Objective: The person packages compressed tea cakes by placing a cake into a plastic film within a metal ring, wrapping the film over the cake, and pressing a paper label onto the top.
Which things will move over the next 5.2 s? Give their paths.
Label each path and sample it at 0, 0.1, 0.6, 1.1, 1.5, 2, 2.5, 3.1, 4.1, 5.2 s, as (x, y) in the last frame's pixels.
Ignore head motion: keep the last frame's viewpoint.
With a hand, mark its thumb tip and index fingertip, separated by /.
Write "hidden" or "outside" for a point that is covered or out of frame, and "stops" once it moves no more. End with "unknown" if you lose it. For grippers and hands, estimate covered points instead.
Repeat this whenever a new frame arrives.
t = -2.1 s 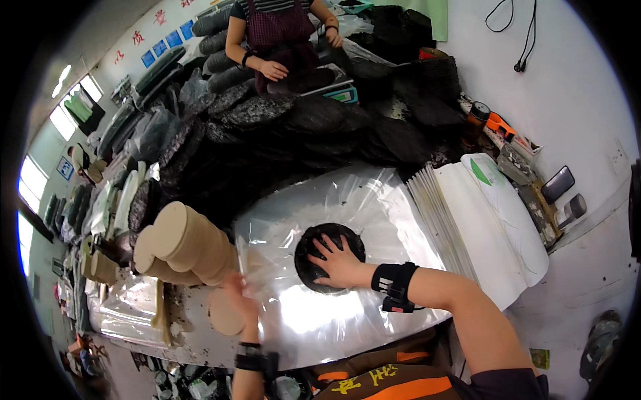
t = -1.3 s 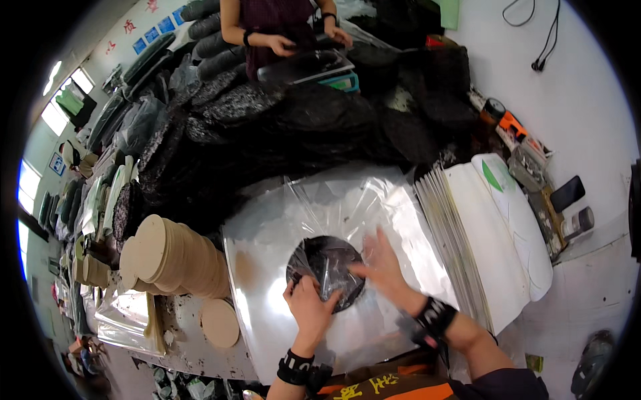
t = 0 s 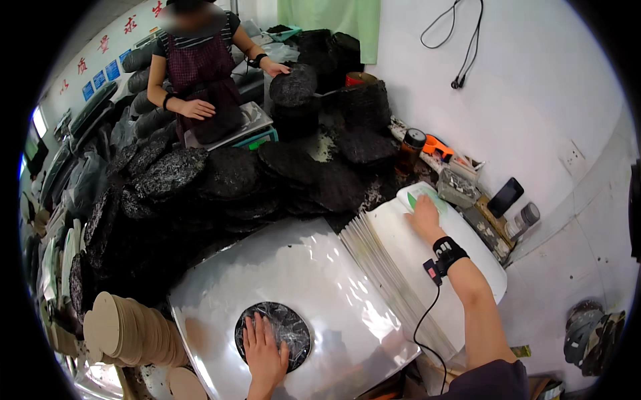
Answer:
metal ring: (273, 338) (273, 338) (273, 338) (273, 338) (273, 338) (286, 353) (292, 373) (257, 377) (263, 339) (263, 339)
round green paper label: (419, 202) (418, 201) (413, 166) (261, 341) (270, 331) (269, 344) hidden hidden hidden hidden
clear plastic film: hidden hidden hidden hidden hidden hidden (273, 329) (264, 344) (272, 328) (272, 328)
brown cardboard disc: (186, 386) (186, 386) (186, 386) (186, 386) (186, 386) (186, 386) (186, 386) (186, 386) (265, 325) hidden
dark round tea cake: hidden hidden hidden hidden hidden hidden hidden hidden (300, 132) (271, 327)
left hand: (283, 346)/(263, 321) (281, 348)/(261, 324) (281, 346)/(258, 322) (291, 351)/(281, 330) (264, 346)/(245, 326) (246, 367)/(226, 352) outside outside (277, 360)/(276, 352) (262, 339)/(241, 315)
right hand: (402, 211)/(412, 200) (406, 210)/(413, 202) (415, 196)/(414, 193) (280, 354)/(263, 315) (264, 352)/(247, 334) (303, 326)/(293, 313) (315, 347)/(308, 335) (307, 397)/(294, 377) (307, 182)/(301, 163) (333, 192)/(328, 177)

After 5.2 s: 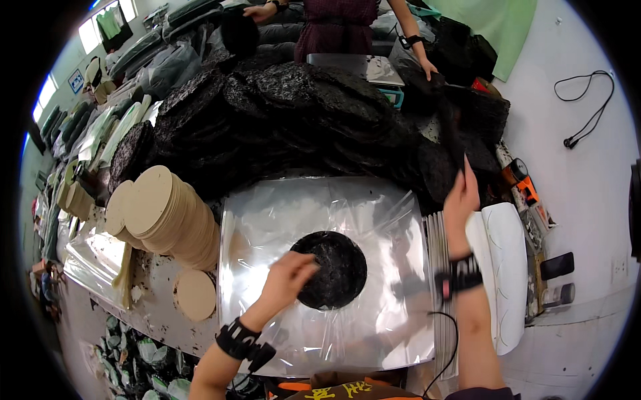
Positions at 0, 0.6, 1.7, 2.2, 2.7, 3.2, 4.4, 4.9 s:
clear plastic film: (325, 272) (331, 275) (337, 272) (316, 258) (330, 287) (327, 281) stops
dark round tea cake: (451, 135) (329, 269) (332, 276) (325, 286) (334, 290) (330, 284) stops
round green paper label: hidden hidden hidden hidden hidden hidden (514, 322) (597, 268)
left hand: (314, 277)/(306, 244) (255, 286)/(244, 272) (338, 318)/(323, 300) (315, 300)/(288, 267) (320, 300)/(315, 279) (338, 301)/(331, 267) (334, 298)/(330, 262) (342, 302)/(336, 266)
right hand: (456, 179)/(458, 163) (310, 287)/(304, 254) (444, 277)/(457, 262) (333, 291)/(326, 275) (334, 281)/(328, 282) (377, 283)/(377, 272) (504, 326)/(508, 325) (563, 288)/(567, 277)

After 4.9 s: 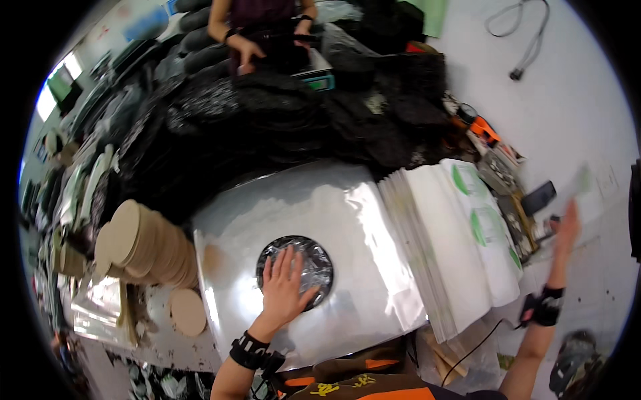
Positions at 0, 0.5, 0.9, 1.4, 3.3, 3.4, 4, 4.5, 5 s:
metal ring: (294, 273) (294, 273) (294, 273) (312, 300) (281, 264) stops
round green paper label: (580, 185) (299, 274) (300, 268) (294, 277) hidden hidden hidden hidden hidden
brown cardboard disc: (188, 312) (188, 312) (188, 312) (188, 312) (264, 271) (283, 263) (295, 258) hidden hidden
dark round tea cake: hidden hidden hidden hidden (300, 87) (307, 88) (332, 69) (299, 263) (298, 265)
left hand: (318, 287)/(302, 254) (320, 290)/(314, 262) (293, 280)/(287, 259) (262, 290)/(257, 282) (261, 306)/(262, 293) (286, 298)/(288, 283) (296, 289)/(300, 272) (299, 296)/(278, 240) (293, 297)/(281, 243)
right hand: (549, 216)/(550, 204) (308, 297)/(304, 254) (294, 290)/(284, 262) (345, 275)/(336, 261) (323, 103)/(321, 96) (329, 100)/(327, 94) (348, 87)/(346, 85) (318, 292)/(306, 238) (321, 130)/(323, 93)

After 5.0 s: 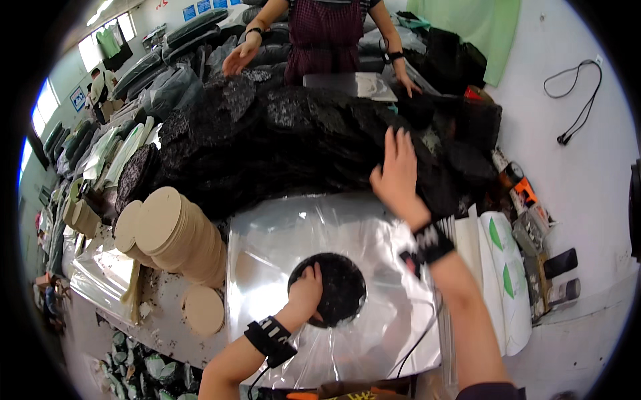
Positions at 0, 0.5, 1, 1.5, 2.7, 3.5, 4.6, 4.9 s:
clear plastic film: (330, 290) (330, 290) (330, 290) (330, 290) (349, 270) (330, 302) stops
dark round tea cake: hidden (344, 237) (334, 287) (335, 284) (335, 294) (330, 304) stops
round green paper label: hidden (509, 284) (509, 284) (509, 284) (509, 284) (509, 284) (532, 274) (553, 240)
left hand: (313, 318)/(313, 264) (261, 273)/(268, 256) (306, 283)/(297, 260) (303, 287)/(297, 265) (337, 318)/(325, 304) (330, 311)/(332, 293) (347, 322)/(340, 286) (341, 316)/(334, 283)
right hand: (383, 164)/(393, 129) (371, 278)/(360, 266) (356, 275)/(367, 247) (319, 313)/(309, 281) (354, 323)/(380, 277) (336, 310)/(335, 305) (529, 271)/(531, 275) (550, 258)/(547, 254)

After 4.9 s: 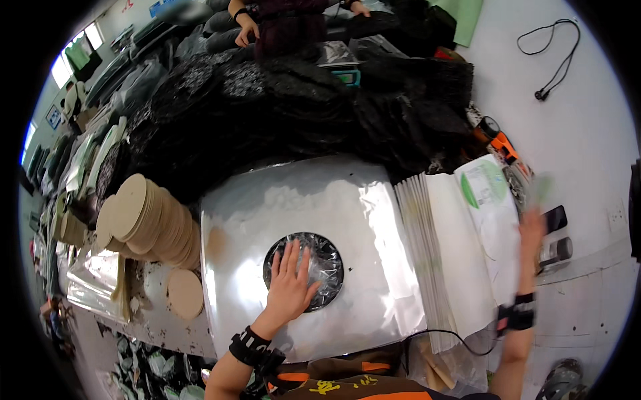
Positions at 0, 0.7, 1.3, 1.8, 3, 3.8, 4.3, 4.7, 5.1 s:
metal ring: (303, 272) (303, 272) (304, 303) (329, 306) (293, 267) stops
round green paper label: (539, 192) (306, 274) (303, 281) hidden hidden hidden hidden hidden hidden
brown cardboard disc: (184, 294) (184, 294) (184, 294) (184, 294) (186, 296) (294, 262) hidden hidden hidden
dark round tea cake: hidden hidden hidden hidden hidden (380, 128) (299, 265) stops
left hand: (318, 284)/(306, 250) (300, 273)/(294, 248) (298, 317)/(299, 306) (173, 335)/(172, 329) (203, 320)/(185, 300) (282, 295)/(277, 272) (292, 293)/(282, 239) (299, 296)/(289, 248) (292, 275)/(276, 244)
right hand: (538, 212)/(535, 209) (291, 288)/(287, 253) (334, 275)/(326, 262) (362, 287)/(361, 270) (378, 349)/(373, 331) (391, 194)/(385, 172) (322, 287)/(305, 234) (339, 222)/(344, 196) (440, 145)/(446, 131)

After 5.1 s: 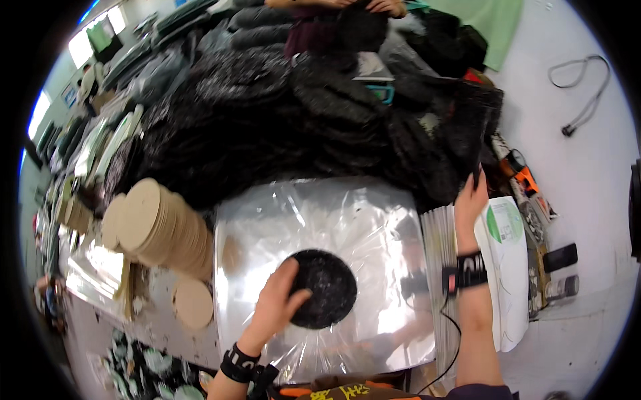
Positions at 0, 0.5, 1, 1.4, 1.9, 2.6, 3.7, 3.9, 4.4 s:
clear plastic film: (322, 282) (322, 282) (318, 288) (316, 291) (322, 285) (311, 263) (316, 303) stops
dark round tea cake: (471, 135) (319, 279) (317, 291) (316, 293) (310, 292) (310, 302) stops
round green paper label: (504, 221) (504, 221) (504, 221) (504, 221) (504, 221) (504, 221) (510, 222) (499, 221) (422, 227)
left hand: (306, 297)/(293, 265) (262, 278)/(266, 263) (237, 276)/(222, 249) (260, 331)/(240, 315) (320, 318)/(306, 318) (316, 307)/(306, 282) (324, 323)/(315, 289) stops
right hand: (468, 176)/(474, 162) (297, 311)/(287, 274) (299, 317)/(287, 282) (321, 312)/(314, 270) (431, 281)/(437, 262) (367, 244)/(364, 231) (490, 227)/(497, 223) (488, 220)/(496, 217) (416, 273)/(419, 251)

